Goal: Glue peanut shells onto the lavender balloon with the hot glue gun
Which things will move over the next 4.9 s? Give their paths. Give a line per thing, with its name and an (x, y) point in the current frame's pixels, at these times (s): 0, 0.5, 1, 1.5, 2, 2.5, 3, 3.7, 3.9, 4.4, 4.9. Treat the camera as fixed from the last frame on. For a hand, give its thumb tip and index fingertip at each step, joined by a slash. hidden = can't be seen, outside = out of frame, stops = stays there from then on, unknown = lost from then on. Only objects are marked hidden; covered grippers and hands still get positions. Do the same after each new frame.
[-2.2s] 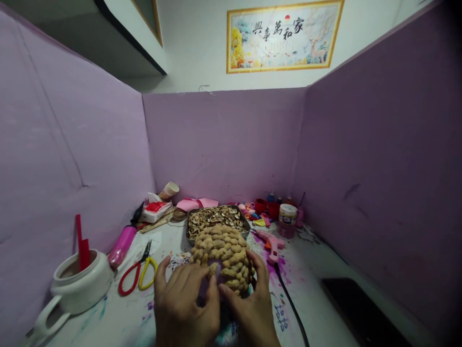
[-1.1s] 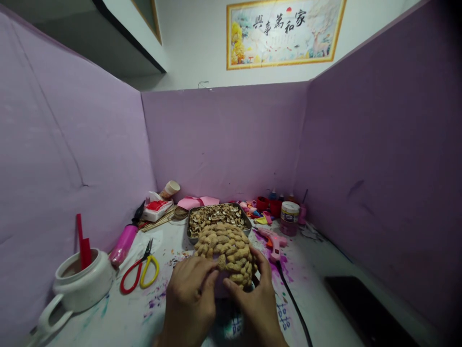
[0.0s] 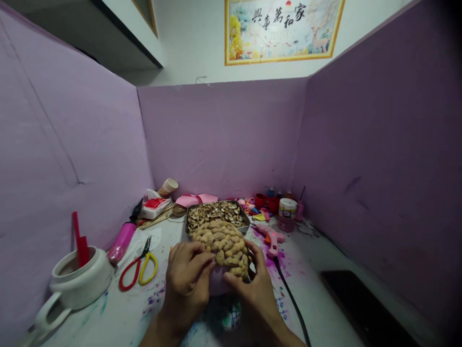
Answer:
lavender balloon covered with peanut shells: (219, 255) (219, 256) (200, 254) (159, 224) (162, 225) (161, 227) stops
left hand: (208, 260)/(215, 259) (204, 259)/(209, 255) (197, 253)/(184, 231) (159, 219)/(154, 211) (166, 229)/(165, 216) (166, 236)/(167, 220) stops
right hand: (229, 272)/(245, 241) (230, 271)/(245, 242) (211, 270)/(225, 239) (166, 235)/(179, 215) (221, 220)/(221, 218) (241, 199)/(241, 199) (223, 201)/(223, 198) (206, 217)/(207, 209) (215, 222)/(212, 216) (235, 217)/(230, 216) (229, 216)/(230, 216)

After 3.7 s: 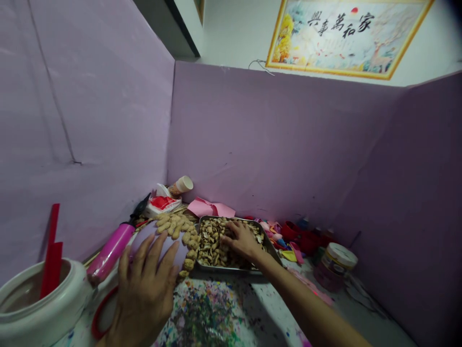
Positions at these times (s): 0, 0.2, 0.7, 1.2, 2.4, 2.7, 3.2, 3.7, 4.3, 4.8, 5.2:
lavender balloon covered with peanut shells: (165, 249) (165, 249) (166, 248) (165, 248) (165, 248) (167, 242) (166, 237) stops
pink hot glue gun: (310, 287) (310, 287) (310, 287) (310, 287) (310, 287) (310, 287) (310, 287) (310, 287) (317, 299) (305, 318) (290, 341)
peanut shell piece: hidden hidden hidden hidden hidden (254, 248) (253, 296) outside outside outside outside
left hand: (172, 265)/(178, 243) (172, 266)/(178, 244) (172, 265)/(177, 243) (171, 265)/(178, 242) (173, 265)/(178, 242) (171, 264)/(174, 242) (213, 303)/(214, 303) outside outside outside outside
right hand: (223, 238)/(225, 226) (234, 248)/(231, 238) (264, 250)/(256, 246) (256, 246)/(256, 246) (254, 248)/(255, 245) (252, 247)/(252, 241) (265, 291)/(258, 300) outside (311, 297)/(326, 322) unknown

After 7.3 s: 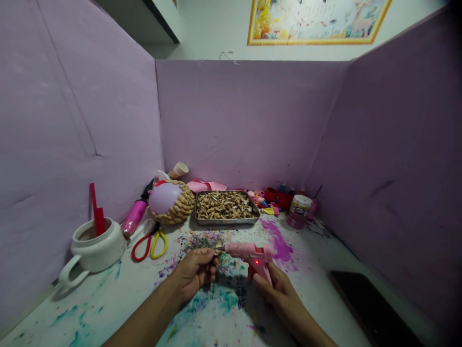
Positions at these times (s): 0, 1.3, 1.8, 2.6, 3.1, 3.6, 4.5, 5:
right hand: (254, 273)/(248, 261) (255, 269)/(249, 256) (255, 269)/(250, 253) (252, 275)/(247, 271) (252, 276)/(249, 277) (254, 276)/(252, 277) (254, 275)/(245, 261) (254, 275)/(246, 261)

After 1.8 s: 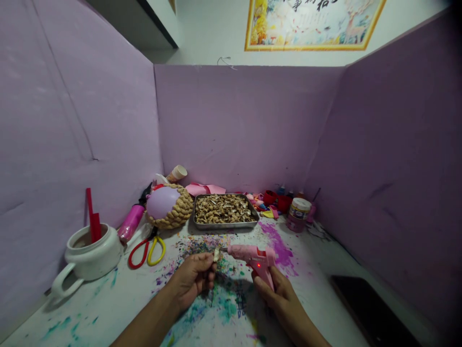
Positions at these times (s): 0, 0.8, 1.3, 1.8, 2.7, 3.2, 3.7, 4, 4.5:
pink hot glue gun: (257, 259) (252, 264) (251, 264) (253, 264) (253, 264) (254, 263) (275, 241) (281, 229) (281, 235)
peanut shell piece: (217, 254) (216, 252) (214, 253) (212, 253) (213, 254) (213, 254) (212, 253) (212, 254) (176, 198)
left hand: (217, 258)/(213, 262) (216, 259)/(212, 263) (216, 261)/(211, 260) (215, 259)/(210, 258) (216, 260)/(209, 258) (215, 260)/(210, 259) (216, 258)/(210, 257) (215, 258)/(209, 258) (175, 203)/(173, 202)
right hand: (255, 275)/(249, 258) (252, 281)/(247, 277) (251, 283)/(248, 283) (254, 283)/(251, 284) (253, 282)/(244, 266) (253, 281)/(245, 267) (271, 252)/(265, 255) (275, 225)/(270, 227) (257, 215)/(260, 214)

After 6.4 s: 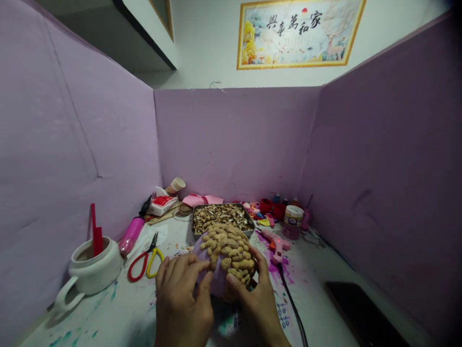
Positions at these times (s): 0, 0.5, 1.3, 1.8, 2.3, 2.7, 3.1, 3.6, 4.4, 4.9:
lavender balloon covered with peanut shells: (223, 261) (225, 260) (225, 260) (223, 258) (222, 263) (222, 263) (221, 263) (221, 264) (213, 263) (217, 262)
left hand: (205, 273)/(209, 269) (212, 272)/(216, 269) (208, 271)/(220, 269) (204, 263)/(207, 246) (213, 286)/(212, 244) (213, 284)/(211, 246) (213, 285)/(212, 247) (212, 285)/(211, 247) (195, 270)/(195, 243) (206, 273)/(210, 269)
right hand: (232, 274)/(248, 247) (232, 275)/(249, 248) (231, 275)/(247, 249) (240, 271)/(250, 244) (241, 270)/(250, 247) (236, 273)/(243, 261) (236, 270)/(239, 261) (236, 269)/(236, 258) (230, 275)/(241, 243) (229, 276)/(244, 245)

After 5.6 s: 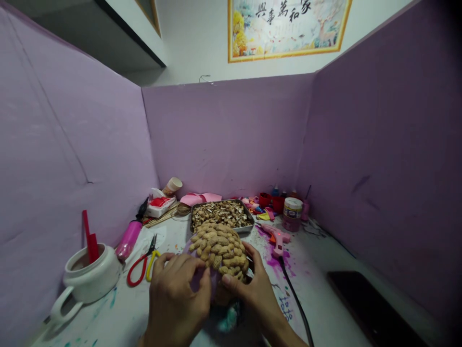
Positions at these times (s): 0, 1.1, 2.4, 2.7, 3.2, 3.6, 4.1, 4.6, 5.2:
lavender balloon covered with peanut shells: (217, 260) (218, 258) (218, 263) (212, 263) (160, 229) (165, 220) stops
left hand: (204, 268)/(206, 273) (201, 257)/(201, 237) (211, 275)/(204, 241) (204, 272)/(197, 241) (154, 230)/(150, 213) (159, 221)/(157, 209) (163, 228)/(157, 209) stops
right hand: (226, 276)/(241, 243) (239, 267)/(243, 239) (235, 269)/(234, 269) (238, 260)/(244, 241) (179, 227)/(184, 215) (183, 218)/(185, 208) (219, 202)/(220, 204) (204, 220)/(201, 218) (230, 205)/(225, 207)

